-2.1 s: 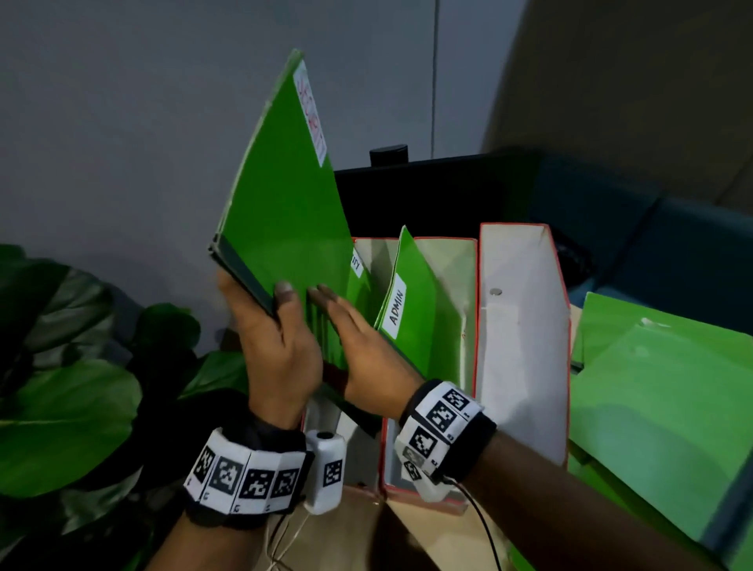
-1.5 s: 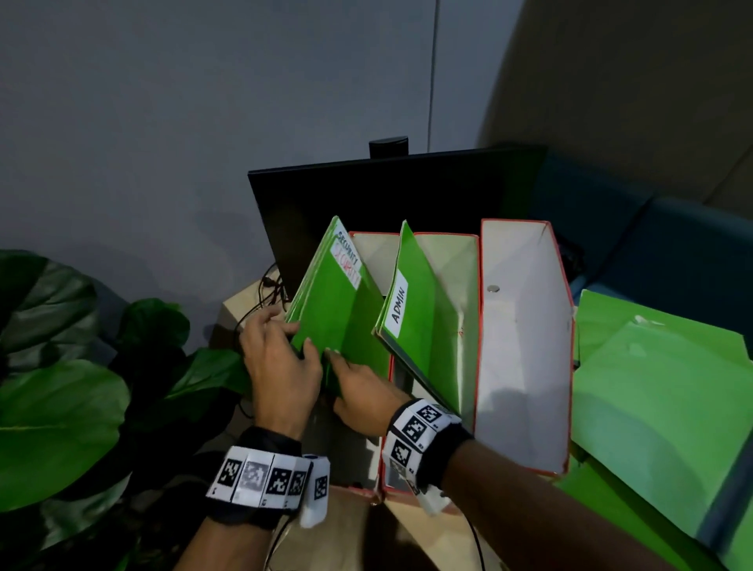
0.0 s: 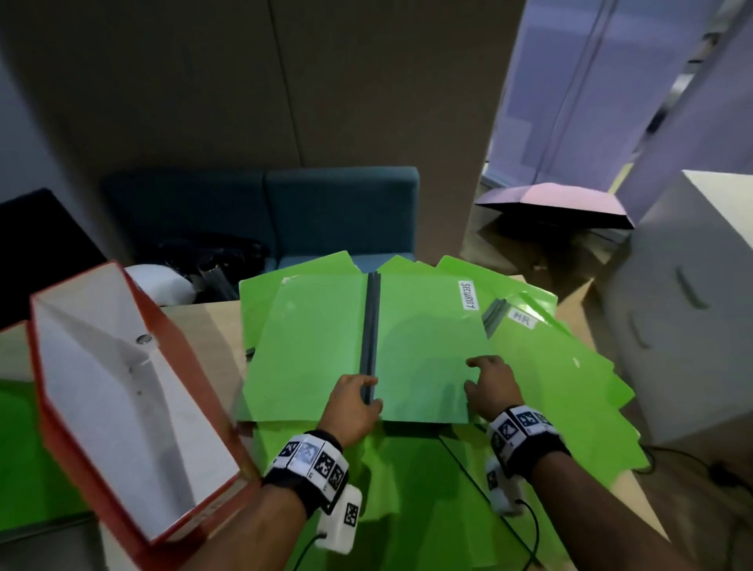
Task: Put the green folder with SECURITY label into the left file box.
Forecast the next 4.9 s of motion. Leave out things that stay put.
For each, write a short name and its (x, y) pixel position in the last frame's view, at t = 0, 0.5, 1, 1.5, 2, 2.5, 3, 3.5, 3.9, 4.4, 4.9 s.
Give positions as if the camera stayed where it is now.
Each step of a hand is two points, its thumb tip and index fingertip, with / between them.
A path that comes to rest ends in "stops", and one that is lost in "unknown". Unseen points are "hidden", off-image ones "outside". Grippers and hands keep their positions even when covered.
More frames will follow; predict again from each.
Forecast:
green folder with black SECURITY label: (400, 347) (403, 347) (407, 318) (385, 281) (300, 265) (88, 217) outside hidden hidden outside outside
left hand: (378, 398)/(375, 376) (389, 413)/(380, 392) (381, 360)/(343, 346) (339, 337)/(324, 312) (284, 331)/(266, 317) (139, 354)/(71, 328) outside unknown
right hand: (470, 383)/(468, 364) (484, 371)/(500, 364) (497, 366)/(498, 352) (461, 334)/(468, 316) (388, 313)/(390, 294) (266, 296)/(274, 250) outside/(6, 311) outside outside outside outside

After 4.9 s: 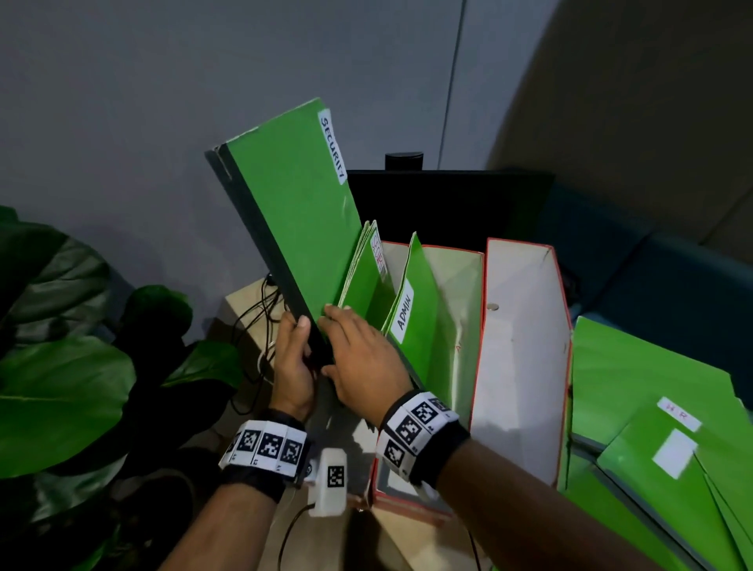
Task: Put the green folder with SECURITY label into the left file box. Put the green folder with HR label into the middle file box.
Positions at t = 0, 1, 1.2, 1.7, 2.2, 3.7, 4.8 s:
green folder with red SECURITY label: (367, 288) (353, 301) (355, 300) (354, 296) (356, 305) stops
green folder with black SECURITY label: (294, 212) (303, 256) (303, 251) (309, 249) (357, 249) stops
left hand: (314, 308)/(317, 315) (313, 361)/(309, 331) (306, 362)/(303, 336) (301, 356)/(284, 319) (423, 348)/(430, 334) outside outside
right hand: (326, 371)/(321, 317) (325, 362)/(302, 320) (324, 360)/(300, 320) (338, 361)/(298, 315) (451, 350)/(433, 327) outside outside

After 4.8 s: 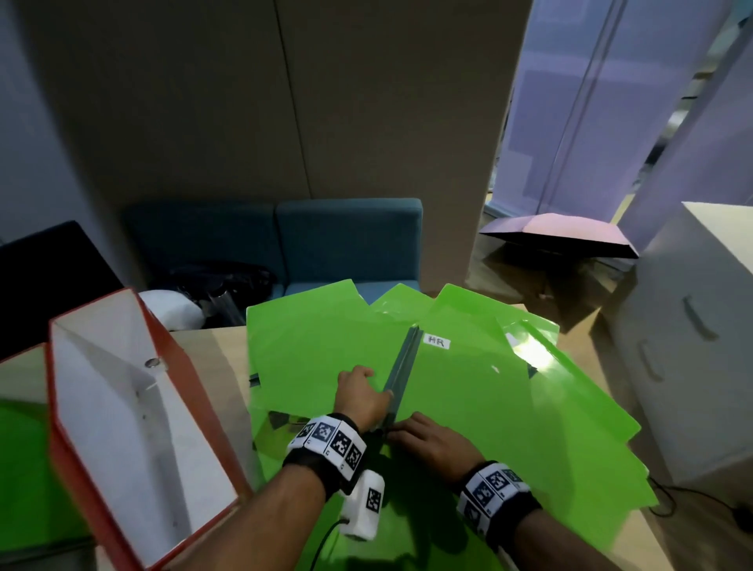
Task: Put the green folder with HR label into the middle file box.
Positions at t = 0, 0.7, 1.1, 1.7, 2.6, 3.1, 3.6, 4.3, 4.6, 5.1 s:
green folder with bold HR label: (435, 383) (397, 354) (399, 353) (393, 385) (319, 320) (131, 285) outside (51, 364) (78, 382) (100, 389)
left hand: (389, 392)/(371, 375) (376, 372)/(368, 381) (345, 368)/(334, 354) (324, 433)/(314, 413) (237, 272)/(300, 288) (75, 315)/(72, 324) outside (36, 397)/outside (59, 421)/(16, 387) (260, 365)/(262, 329)
right hand: (398, 455)/(386, 437) (363, 460)/(353, 452) (338, 420)/(341, 394) (389, 469)/(370, 423) (339, 365)/(311, 360) (227, 412)/(198, 411) (64, 486)/(46, 411) (111, 427)/(82, 399) (138, 449)/(118, 438) (327, 386)/(318, 377)

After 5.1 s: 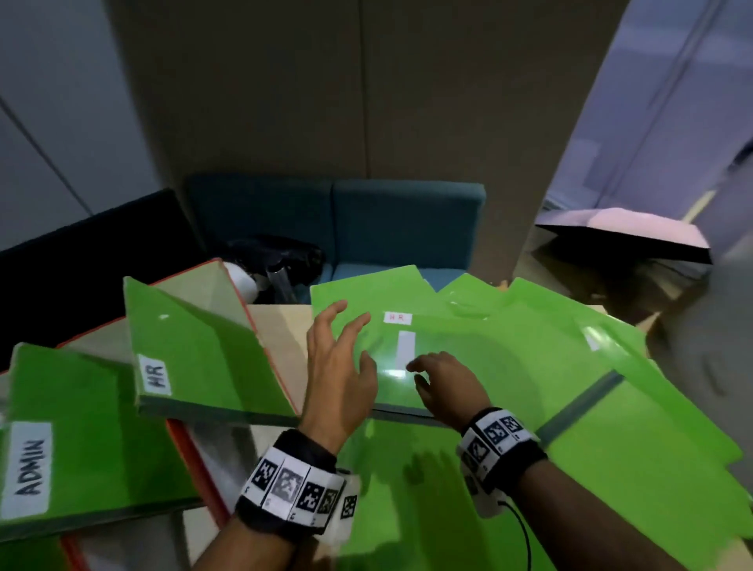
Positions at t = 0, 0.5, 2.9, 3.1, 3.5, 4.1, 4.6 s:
green folder with long H.R label: (576, 406) (577, 406) (459, 335) (524, 272) (491, 274) (493, 336) (433, 240)
left hand: (365, 351)/(369, 314) (479, 437)/(479, 408) (428, 369)/(422, 378) (414, 369)/(412, 388) (415, 323)/(421, 323) (431, 323)/(370, 336) (389, 333)/(407, 332)
right hand: (416, 376)/(405, 366) (515, 480)/(521, 426) (576, 344)/(591, 317) (588, 342)/(613, 319) (576, 353)/(604, 317) (604, 314)/(594, 314) (393, 354)/(389, 289)

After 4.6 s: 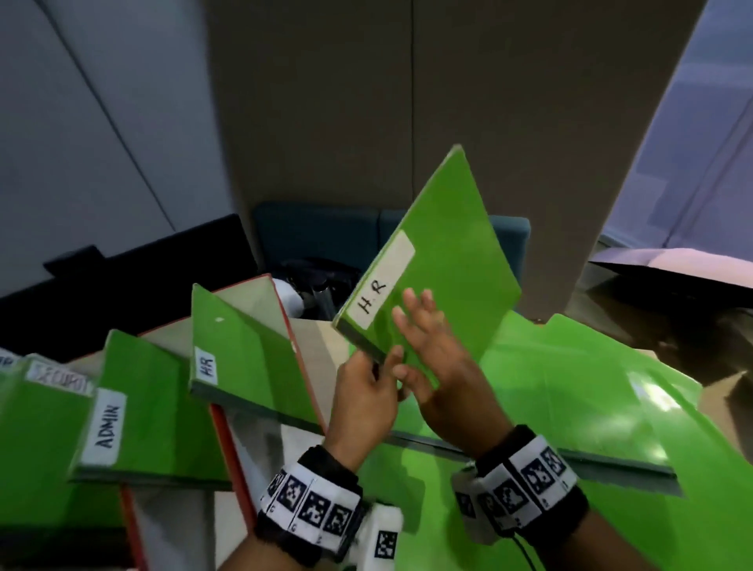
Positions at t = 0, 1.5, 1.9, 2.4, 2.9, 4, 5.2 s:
green folder with long H.R label: (438, 265) (247, 355) (244, 342) (238, 359) stops
green H.R folder with blank white sticker: (475, 409) (475, 409) (475, 409) (475, 409) (470, 399) (472, 402) (327, 309)
left hand: (398, 346)/(414, 347) (200, 383)/(184, 378) (237, 370)/(228, 348) (399, 398)/(410, 378) (408, 457)/(399, 445) (482, 301)/(478, 288) (283, 309)/(260, 262)
right hand: (398, 364)/(397, 305) (257, 434)/(259, 397) (270, 414)/(257, 409) (481, 425)/(473, 411) (547, 465)/(567, 451) (504, 417)/(492, 430) (387, 389)/(390, 363)

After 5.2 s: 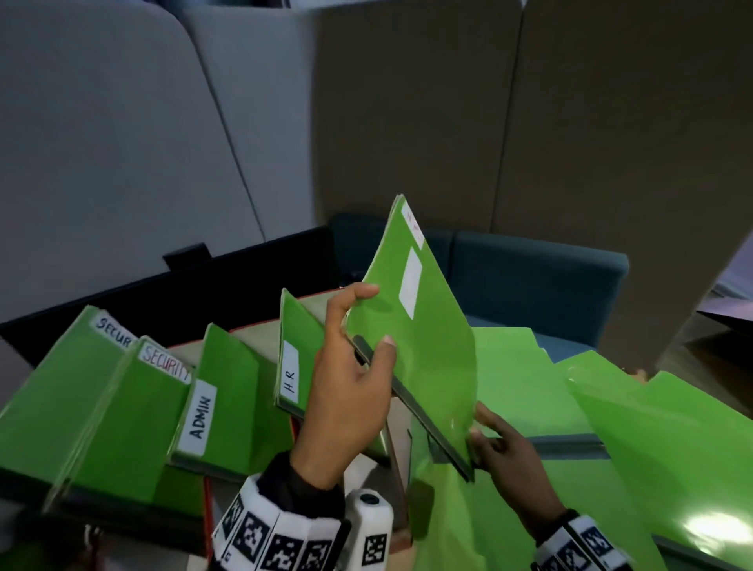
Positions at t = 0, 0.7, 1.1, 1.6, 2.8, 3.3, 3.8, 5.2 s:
green H.R folder with blank white sticker: (418, 336) (278, 318) (305, 366) (320, 367) (335, 374) stops
green folder with grey spine: (541, 436) (541, 436) (541, 436) (541, 436) (499, 460) (501, 440) (553, 436) (500, 341)
left hand: (392, 337)/(383, 289) (267, 346)/(246, 306) (285, 408)/(252, 350) (300, 412)/(276, 357) (520, 502)/(513, 471) (533, 478)/(521, 437) (574, 412)/(551, 367) (564, 376)/(540, 363)
right hand: (470, 431)/(473, 402) (313, 423)/(306, 380) (327, 451)/(314, 396) (337, 461)/(327, 402) (641, 536)/(658, 512) (643, 473)/(639, 453) (701, 425)/(675, 388) (597, 543)/(591, 485)

